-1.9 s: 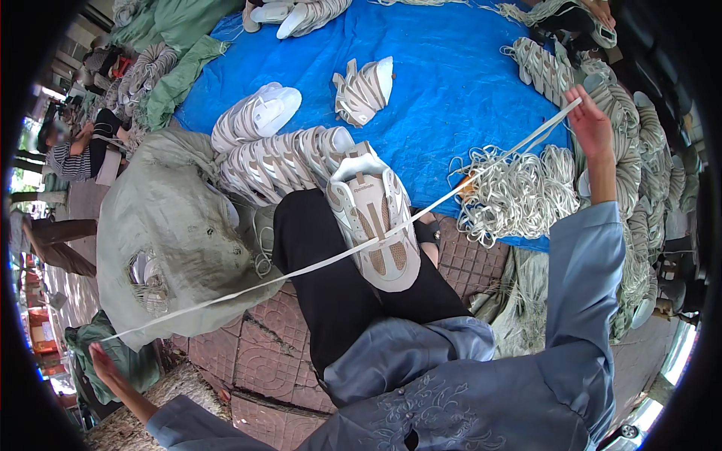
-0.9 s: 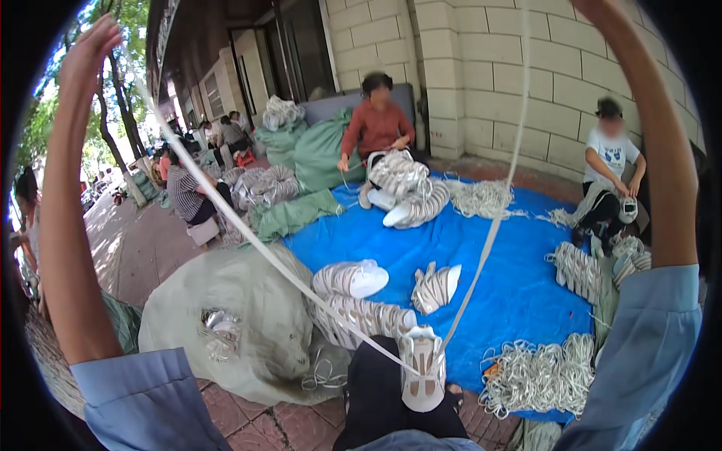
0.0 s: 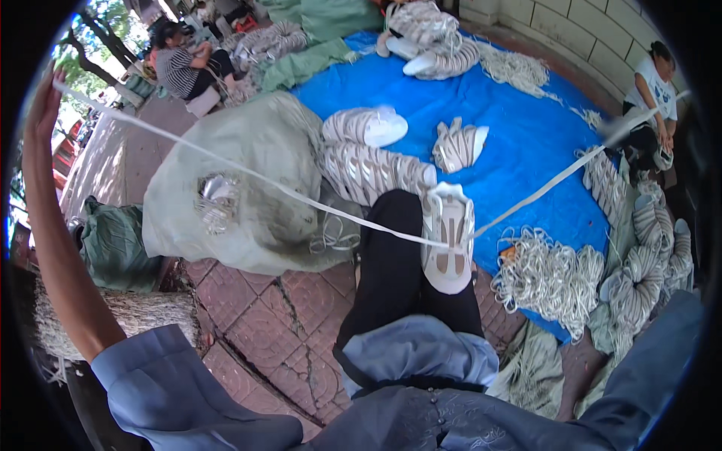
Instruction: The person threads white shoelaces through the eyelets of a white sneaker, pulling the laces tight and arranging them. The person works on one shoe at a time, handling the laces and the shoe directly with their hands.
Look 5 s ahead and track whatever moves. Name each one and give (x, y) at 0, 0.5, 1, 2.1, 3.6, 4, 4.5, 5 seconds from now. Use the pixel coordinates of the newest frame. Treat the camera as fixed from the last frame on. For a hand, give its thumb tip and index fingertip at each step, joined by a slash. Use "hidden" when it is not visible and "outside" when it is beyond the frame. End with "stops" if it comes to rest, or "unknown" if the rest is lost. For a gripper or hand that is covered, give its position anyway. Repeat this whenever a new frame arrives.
white shoelace: (471, 214) (490, 176) (451, 252) (438, 251) (424, 258) (421, 258) (427, 263) (431, 264)

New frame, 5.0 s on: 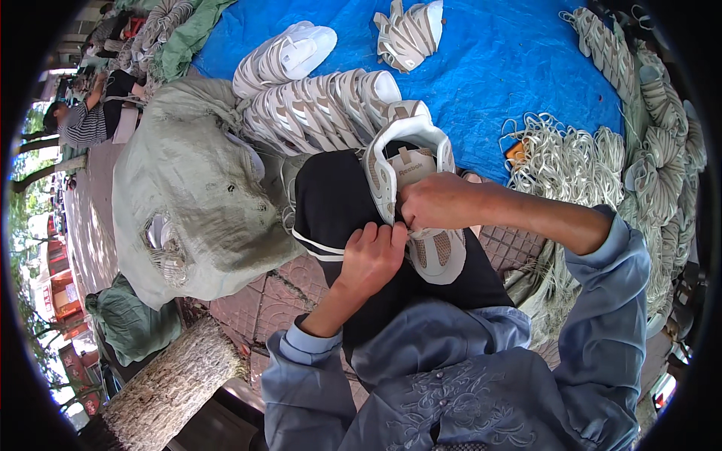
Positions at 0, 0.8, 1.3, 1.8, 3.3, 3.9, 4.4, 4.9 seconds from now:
white and beige sneaker upper: (417, 201) (424, 198) (432, 199) (434, 193) (434, 206) stops
white shoelace: (417, 232) (431, 221) (434, 221) (420, 221) (438, 219) (439, 222) (442, 222) (446, 220)
left hand: (402, 238)/(394, 232) (418, 228)/(414, 225) (403, 214)/(412, 207) (403, 210)/(412, 204) (414, 208)/(423, 203) (429, 202)/(432, 197) (441, 210)/(434, 210) (446, 209)/(448, 205)
right hand: (419, 224)/(423, 220) (436, 209)/(424, 200) (468, 161)/(461, 143) (469, 191)/(463, 185) unknown

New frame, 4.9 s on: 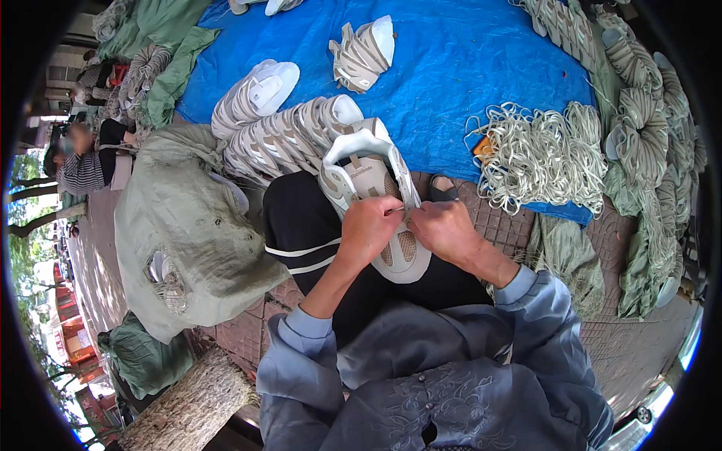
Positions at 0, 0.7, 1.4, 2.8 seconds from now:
white shoelace: (403, 223) (406, 220) (393, 227) (387, 215)
left hand: (400, 212)/(403, 209) (400, 219)/(400, 222) (396, 213)/(389, 216) (364, 195)/(367, 186)
right hand: (414, 225)/(421, 223) (410, 225)/(413, 213) (416, 219)/(419, 213) (375, 200)/(380, 191)

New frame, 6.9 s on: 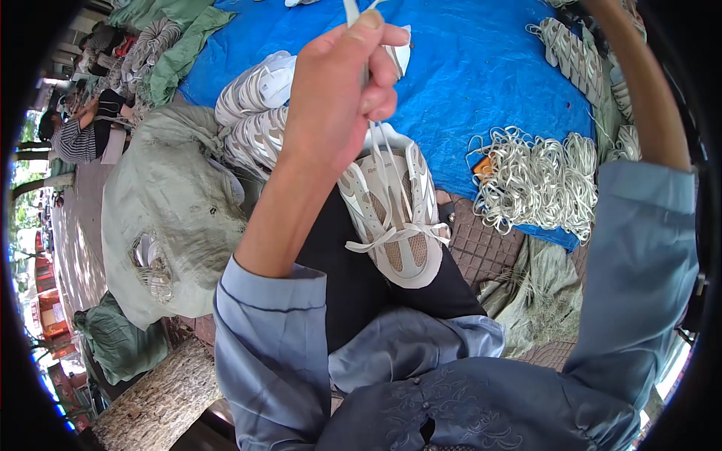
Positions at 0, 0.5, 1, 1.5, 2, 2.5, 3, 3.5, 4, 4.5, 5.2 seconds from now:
white shoelace: (397, 229) (394, 233) (395, 229) (391, 230) (388, 231) (388, 232) (390, 231) (393, 207) (399, 228) (402, 219) (417, 220)
left hand: (358, 22)/(393, 41) (304, 70)/(322, 77) (301, 75)/(318, 81) (304, 82)/(321, 88) (311, 88)/(327, 95) (303, 87)/(320, 94) (324, 42)/(349, 53) (409, 235)/(404, 220) (419, 284)/(428, 267) (398, 244)/(402, 229) (402, 232)/(402, 231)

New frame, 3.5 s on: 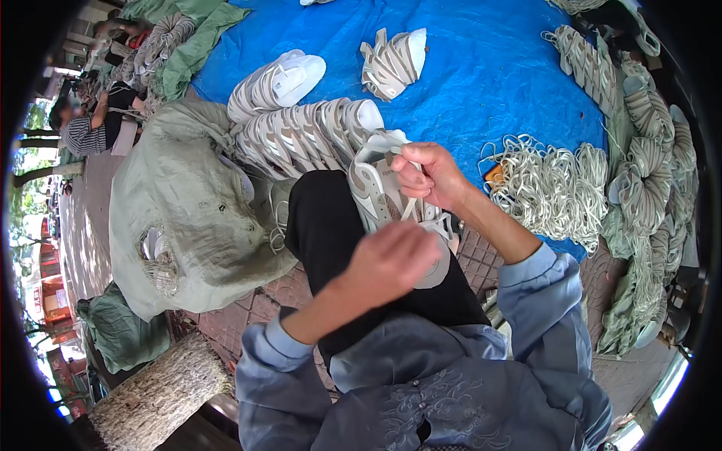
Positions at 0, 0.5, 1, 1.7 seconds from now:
white shoelace: (410, 211) (414, 233) (417, 225) (433, 226)
left hand: (423, 240)/(419, 225) (429, 289)/(439, 273) (412, 248)/(416, 234) (416, 236)/(417, 235)
right hand: (407, 147)/(398, 167) (394, 50)/(383, 69) (375, 35)/(359, 59) (331, 29)/(327, 52)

